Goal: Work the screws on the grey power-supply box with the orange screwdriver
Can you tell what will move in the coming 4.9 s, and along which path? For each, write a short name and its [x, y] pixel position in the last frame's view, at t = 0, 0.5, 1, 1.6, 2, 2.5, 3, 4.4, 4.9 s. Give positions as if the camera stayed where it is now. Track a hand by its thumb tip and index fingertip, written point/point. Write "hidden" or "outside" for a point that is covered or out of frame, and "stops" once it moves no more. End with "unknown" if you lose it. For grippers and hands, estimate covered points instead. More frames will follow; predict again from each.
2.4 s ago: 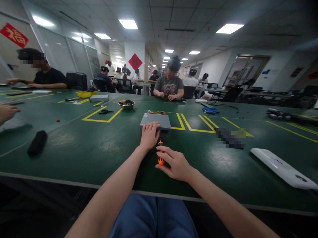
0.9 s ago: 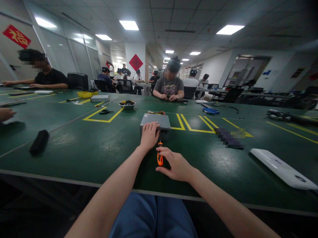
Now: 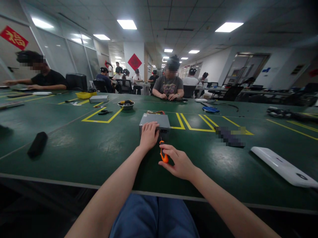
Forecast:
orange screwdriver: [163, 150] [163, 152] [172, 151] [172, 148] [172, 148] [172, 148] [175, 147] [172, 148] [170, 149]
right hand: [161, 164]/[161, 153] [159, 166]/[160, 153] [172, 163]/[166, 155] [172, 160]/[168, 153] [172, 160]/[167, 152] [170, 160]/[170, 152] [175, 158]/[174, 149] [173, 162]/[171, 150] [170, 163]/[168, 152]

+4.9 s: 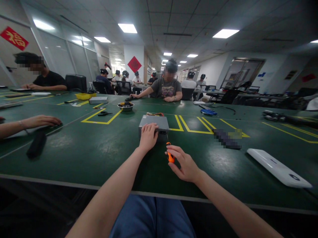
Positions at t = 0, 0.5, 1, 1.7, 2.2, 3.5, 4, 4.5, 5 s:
orange screwdriver: [169, 150] [167, 150] [169, 149] [165, 151] [163, 151] [160, 149] stops
right hand: [169, 164]/[167, 153] [168, 164]/[164, 154] [168, 164]/[166, 153] [164, 165]/[164, 155] [162, 165]/[160, 156] [159, 163]/[157, 154] [158, 163]/[157, 154] stops

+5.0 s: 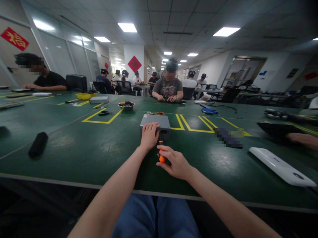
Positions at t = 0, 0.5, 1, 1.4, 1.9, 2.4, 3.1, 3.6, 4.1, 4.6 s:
orange screwdriver: [161, 149] [160, 149] [159, 150] [160, 149] [168, 148] [173, 146] [172, 148] stops
right hand: [159, 164]/[158, 154] [160, 164]/[157, 152] [159, 164]/[155, 154] [159, 164]/[155, 153] [167, 160]/[167, 151] [172, 157]/[171, 149] [171, 161]/[170, 151] [170, 160]/[169, 151] stops

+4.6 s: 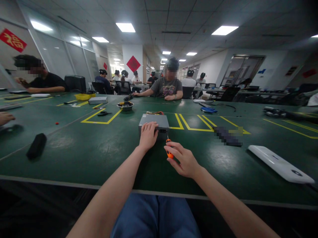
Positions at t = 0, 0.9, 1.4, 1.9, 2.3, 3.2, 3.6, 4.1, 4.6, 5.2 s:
right hand: [168, 159]/[166, 150] [170, 159]/[167, 149] [169, 158]/[166, 150] [168, 160]/[166, 151] [169, 158]/[165, 150] [167, 160]/[164, 151] [168, 161]/[165, 151] [167, 161]/[164, 152] [164, 163]/[165, 153] [160, 162]/[160, 152]

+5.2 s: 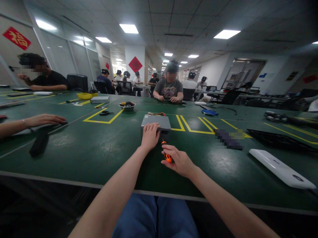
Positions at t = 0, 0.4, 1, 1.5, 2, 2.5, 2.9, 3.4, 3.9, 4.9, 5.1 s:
orange screwdriver: [165, 149] [164, 150] [161, 150] [162, 150] [162, 150] [162, 150] [160, 151] [163, 150] [163, 151] [175, 148] [174, 147]
right hand: [163, 163]/[163, 153] [161, 166]/[160, 154] [161, 164]/[156, 155] [162, 163]/[158, 155] [161, 163]/[158, 156] [160, 165]/[158, 157] [159, 165]/[157, 157] [160, 164]/[158, 157] [160, 167]/[161, 155] [174, 159]/[171, 151] [174, 158]/[171, 151]

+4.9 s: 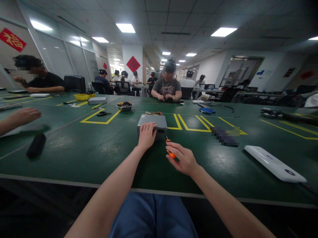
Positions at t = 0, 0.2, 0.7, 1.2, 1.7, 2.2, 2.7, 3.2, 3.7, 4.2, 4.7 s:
right hand: [169, 156]/[166, 149] [169, 156]/[166, 149] [169, 154]/[166, 148] [163, 160]/[163, 152] [168, 157]/[169, 149] [167, 158]/[166, 151] [165, 160]/[168, 148] stops

